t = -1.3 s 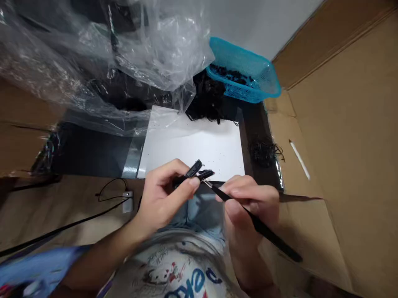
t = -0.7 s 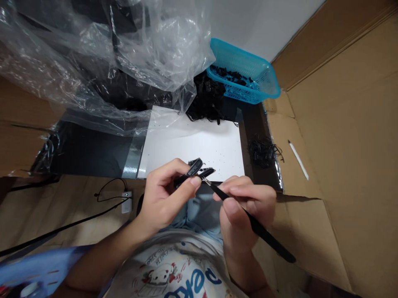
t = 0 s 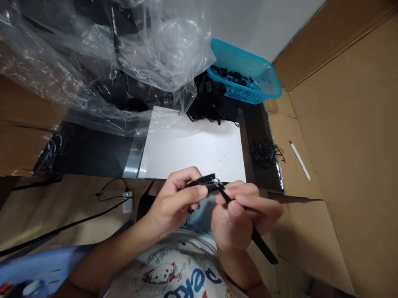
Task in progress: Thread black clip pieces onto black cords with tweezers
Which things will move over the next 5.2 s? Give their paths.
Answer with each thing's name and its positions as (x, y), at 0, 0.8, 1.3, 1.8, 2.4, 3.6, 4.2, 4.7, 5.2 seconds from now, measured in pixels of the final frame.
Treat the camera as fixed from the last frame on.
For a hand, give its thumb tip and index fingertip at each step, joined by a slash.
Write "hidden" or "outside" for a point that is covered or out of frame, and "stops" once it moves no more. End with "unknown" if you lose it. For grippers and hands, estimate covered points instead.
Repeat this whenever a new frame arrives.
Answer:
black tweezers: (245, 222) (243, 221) (244, 216) (232, 197) (235, 189) (249, 195) (207, 153) (190, 159) (213, 165)
strip of black clip pieces: (199, 184) (190, 174) (190, 177) (197, 183) (180, 164) (194, 153) (164, 147) (160, 145) (168, 149)
left hand: (210, 188)/(197, 199) (197, 177)/(192, 187) (197, 181)/(191, 192) (203, 188)/(191, 195) (188, 167)/(180, 177) (207, 157)/(195, 162) (171, 152)/(153, 157) (168, 149)/(154, 155) (163, 144)/(161, 152)
right hand: (233, 202)/(241, 203) (223, 201)/(230, 195) (221, 194)/(228, 187) (225, 188)/(233, 192) (220, 172)/(222, 172) (234, 175)/(233, 166) (188, 154)/(190, 148) (174, 148)/(176, 148) (191, 154)/(195, 150)

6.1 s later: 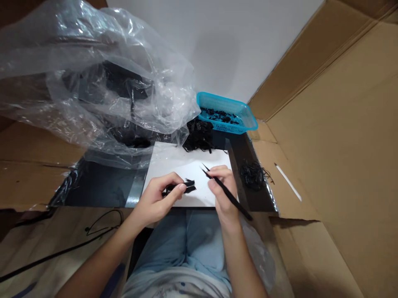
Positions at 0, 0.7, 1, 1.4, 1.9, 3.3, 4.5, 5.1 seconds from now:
black tweezers: (227, 192) (229, 228) (231, 223) (222, 208) (213, 200) (234, 250) (231, 240) (226, 233)
strip of black clip pieces: (182, 187) (180, 195) (180, 197) (185, 200) (191, 198) (192, 214) (187, 201) (188, 190)
left hand: (186, 184)/(182, 195) (187, 194)/(184, 203) (186, 196)/(184, 206) (189, 198)/(186, 210) (195, 198)/(190, 210) (197, 209)/(189, 224) (196, 197)/(189, 210) (194, 186)/(190, 195)
right hand: (208, 183)/(207, 178) (203, 210)/(206, 207) (203, 211)/(207, 207) (209, 205)/(215, 204) (210, 200)/(212, 200) (213, 232)/(214, 235) (210, 216)/(211, 220) (209, 209)/(208, 212)

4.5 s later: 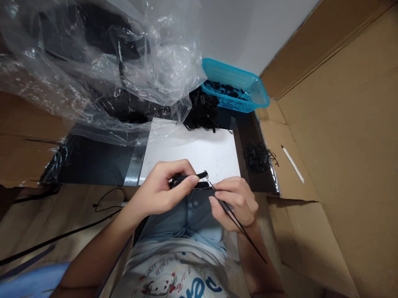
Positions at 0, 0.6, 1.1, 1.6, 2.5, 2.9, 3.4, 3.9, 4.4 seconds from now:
black tweezers: (235, 219) (229, 212) (244, 210) (242, 211) (242, 198) (225, 186) (242, 190) (235, 199) (233, 215)
strip of black clip pieces: (188, 180) (188, 169) (185, 171) (184, 176) (181, 181) (186, 180) (187, 175) (182, 166) (185, 172)
left hand: (197, 176)/(190, 189) (195, 164)/(190, 174) (194, 167)/(190, 178) (194, 175)/(191, 185) (194, 182)/(190, 193) (198, 182)/(192, 193) (193, 172)/(190, 183) (183, 163)/(182, 171) (189, 177)/(184, 177)
right hand: (212, 196)/(214, 199) (210, 189)/(210, 191) (217, 191)/(219, 191) (213, 191)/(214, 191) (216, 189)/(219, 185) (217, 184)/(222, 184) (225, 180)/(231, 183) (217, 185)/(220, 186) (207, 197)/(213, 197)

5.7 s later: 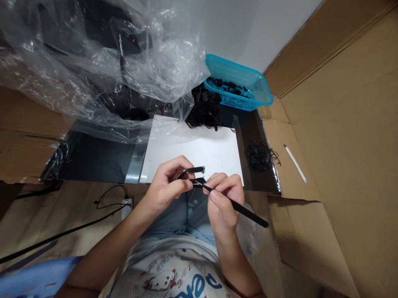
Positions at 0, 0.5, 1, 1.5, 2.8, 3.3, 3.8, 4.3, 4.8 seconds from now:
black tweezers: (231, 203) (238, 204) (234, 220) (234, 224) (241, 223) (253, 223) (231, 195) (219, 191) (222, 192)
strip of black clip pieces: (190, 176) (192, 176) (185, 177) (185, 178) (200, 189) (193, 181) (186, 161) stops
left hand: (192, 183)/(190, 180) (194, 183)/(192, 179) (193, 181)/(191, 182) (192, 182)/(190, 182) (202, 193)/(201, 187) (197, 189)/(194, 185) (196, 162)/(192, 162) stops
right hand: (212, 192)/(218, 194) (223, 194)/(229, 197) (210, 200)/(215, 202) (207, 202)/(213, 202) (229, 204)/(236, 210) (236, 199)/(245, 202) (213, 179)/(217, 179) (206, 179)/(206, 179) (207, 180)/(207, 181)

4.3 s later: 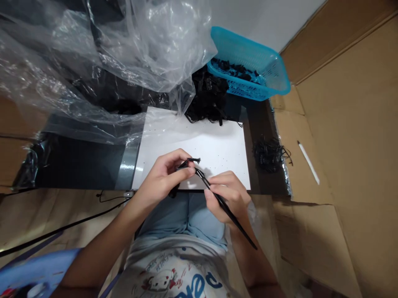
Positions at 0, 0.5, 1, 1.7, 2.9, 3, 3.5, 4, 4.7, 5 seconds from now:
black tweezers: (225, 207) (229, 209) (248, 202) (247, 198) (223, 211) (222, 212) (234, 213) (221, 212) (219, 210) (232, 209)
strip of black clip pieces: (184, 166) (187, 169) (181, 168) (183, 165) (180, 169) (179, 170) stops
left hand: (198, 169)/(193, 169) (197, 172)/(193, 172) (184, 167)/(178, 166) (199, 166)/(197, 165) (194, 171)/(194, 170) (194, 171)/(194, 169) (191, 171)/(191, 170) stops
right hand: (208, 189)/(209, 192) (211, 190)/(211, 196) (228, 183)/(233, 171) (224, 183)/(227, 179) (205, 187)/(204, 188) (205, 187)/(204, 190) (215, 186)/(217, 190) (204, 190)/(203, 192) (203, 186)/(203, 194) (213, 184)/(217, 189)

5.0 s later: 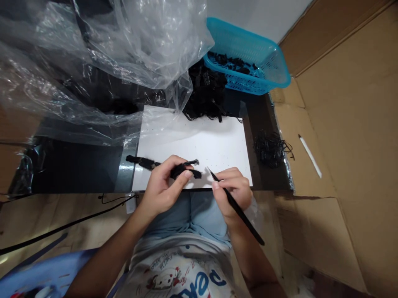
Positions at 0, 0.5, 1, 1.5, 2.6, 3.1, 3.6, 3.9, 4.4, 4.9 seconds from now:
black tweezers: (236, 207) (236, 202) (227, 190) (216, 204) (235, 196) (231, 193) (233, 205) (232, 208) (233, 203) hidden
strip of black clip pieces: (177, 171) (177, 169) (175, 163) (171, 163) (175, 168) (175, 173) (179, 180) (181, 184) (181, 184) (177, 182)
left hand: (193, 171)/(192, 169) (191, 171)/(191, 168) (183, 168)/(177, 169) (181, 168)/(175, 167) (186, 171)/(183, 172) (191, 178)/(184, 163) (192, 183)/(192, 183) (199, 188)/(200, 188) (196, 187)/(196, 189) (193, 181)/(194, 185)
right hand: (215, 182)/(219, 188) (213, 188)/(219, 188) (212, 181)/(208, 174) (196, 186)/(200, 185) (219, 172)/(220, 163) (205, 175)/(210, 171) (208, 183)/(216, 180) (210, 186)/(215, 184) (213, 187)/(220, 181) unknown

